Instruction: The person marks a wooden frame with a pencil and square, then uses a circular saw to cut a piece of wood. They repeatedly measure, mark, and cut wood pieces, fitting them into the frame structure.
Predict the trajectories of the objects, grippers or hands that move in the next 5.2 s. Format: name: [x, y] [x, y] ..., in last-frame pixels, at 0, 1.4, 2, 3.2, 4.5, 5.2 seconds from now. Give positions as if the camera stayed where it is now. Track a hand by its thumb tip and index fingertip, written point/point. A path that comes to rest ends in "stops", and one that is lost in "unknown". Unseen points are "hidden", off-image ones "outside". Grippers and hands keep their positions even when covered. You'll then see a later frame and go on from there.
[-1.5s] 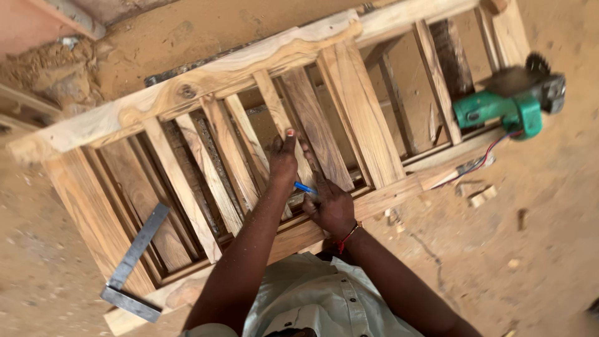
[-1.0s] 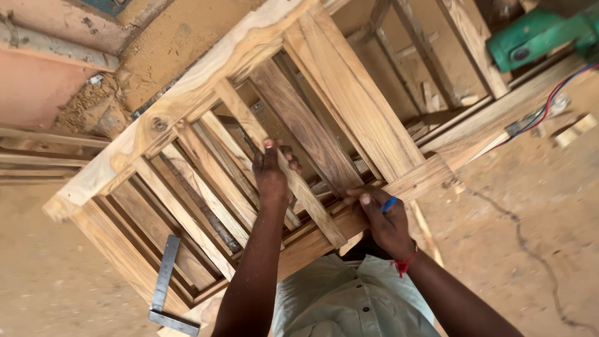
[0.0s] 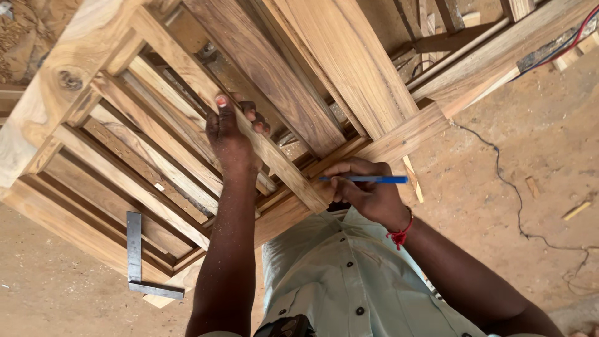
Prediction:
light wooden slat: [230, 112] [222, 114] [221, 110] [273, 200] [266, 187] [263, 199]
blue pen: [367, 179] [351, 191] [353, 190] [369, 166] [480, 203] [457, 216]
metal try square: [135, 253] [135, 253] [135, 253] [135, 253] [148, 219] [345, 211]
left hand: [219, 97]/[237, 99] [217, 100]/[236, 101] [216, 99]/[233, 100] [202, 257]/[215, 249] [121, 250]/[119, 231] [321, 190]/[298, 151]
right hand: [338, 181]/[330, 175] [323, 192]/[319, 184] [327, 191]/[321, 184] [359, 173]/[346, 157] [449, 195]/[453, 182] [426, 211]/[428, 200]

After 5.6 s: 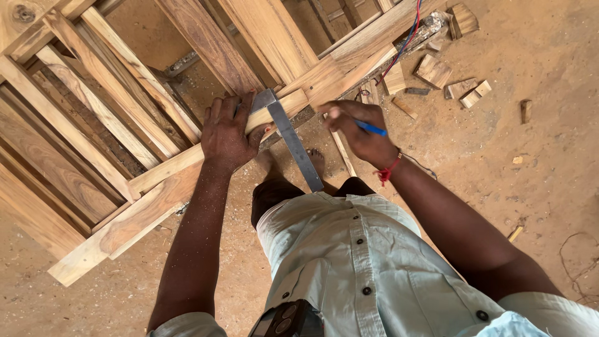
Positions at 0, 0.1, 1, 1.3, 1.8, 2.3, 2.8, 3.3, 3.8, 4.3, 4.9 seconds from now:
light wooden slat: [217, 142] [218, 142] [218, 143] [218, 147] [217, 146] [217, 146] [232, 143] [270, 67] [271, 59] [257, 67] [247, 75]
blue pen: [360, 124] [343, 117] [317, 133] [361, 139] [378, 92] [334, 102] [315, 110] [301, 111] stops
metal try square: [291, 139] [292, 140] [283, 143] [270, 152] [63, 190] [67, 211] [30, 203] [30, 203] [30, 203] [30, 203] hidden
green circular saw: outside outside outside outside outside outside outside outside outside outside [403, 51]
left hand: [267, 129]/[250, 90] [267, 130]/[250, 91] [267, 127]/[250, 91] [249, 117]/[238, 89] [98, 215]/[86, 216] [101, 239]/[89, 256] [267, 135]/[256, 113] [296, 77]/[288, 55] [310, 62]/[299, 39] [314, 61]/[300, 42] [321, 53]/[306, 38]
right hand: [331, 114]/[321, 107] [317, 113]/[312, 105] [303, 130]/[295, 122] [342, 139]/[337, 128] [369, 113]/[368, 98] [364, 98]/[347, 90] [339, 101]/[329, 96] [447, 47]/[443, 40] outside outside [435, 17]/[433, 19]

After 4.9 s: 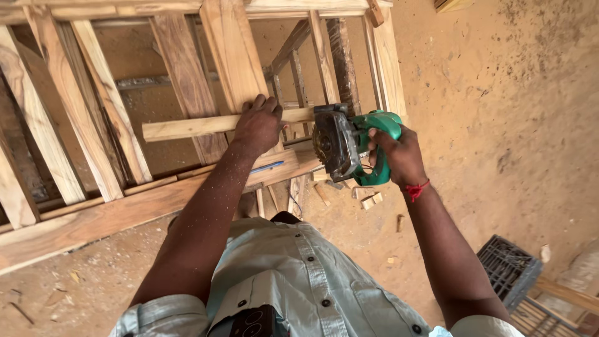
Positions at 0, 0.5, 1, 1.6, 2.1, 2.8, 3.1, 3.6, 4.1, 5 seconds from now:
light wooden slat: [229, 123] [224, 124] [223, 124] [224, 124] [221, 125] [221, 123] [222, 123] [221, 123] [245, 126] [253, 125]
green circular saw: [354, 145] [347, 140] [345, 138] [344, 135] [343, 132] [343, 126] [344, 119] [396, 117] [360, 98] [358, 98]
left hand: [285, 127]/[276, 112] [286, 127]/[278, 115] [285, 127]/[279, 115] [283, 127]/[279, 114] [285, 127]/[278, 115] [286, 127]/[278, 115] [286, 128]/[278, 116] [273, 132]/[268, 116] [257, 136]/[255, 114] [255, 134]/[256, 110]
right hand: [375, 131]/[372, 131] [368, 125]/[367, 125] [366, 121]/[364, 122] [364, 117]/[363, 118] [363, 114]/[360, 115] [361, 108]/[358, 109] [362, 102]/[359, 103] [428, 128]/[422, 127] [379, 121]/[372, 123] [376, 123]/[365, 113]

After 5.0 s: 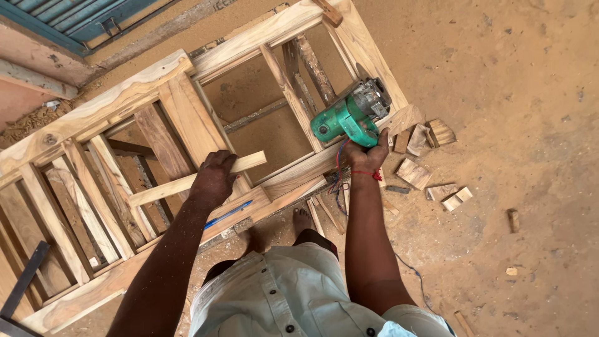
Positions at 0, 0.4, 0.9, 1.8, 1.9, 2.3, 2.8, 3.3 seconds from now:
light wooden slat: [197, 180] [197, 178] [203, 151] [187, 164] [190, 164] [195, 160] stops
green circular saw: [353, 114] [352, 113] [375, 111] stops
left hand: [238, 177]/[236, 157] [236, 175]/[235, 156] [196, 132]/[200, 122] [192, 207]/[198, 203] [194, 210]/[201, 205] [212, 219]/[219, 211] [219, 217]/[223, 220] [218, 216]/[223, 219]
right hand: [387, 132]/[372, 125] [384, 128]/[369, 125] [321, 185]/[320, 183] [198, 189]/[193, 159] [199, 188]/[196, 158] [200, 184]/[197, 155] stops

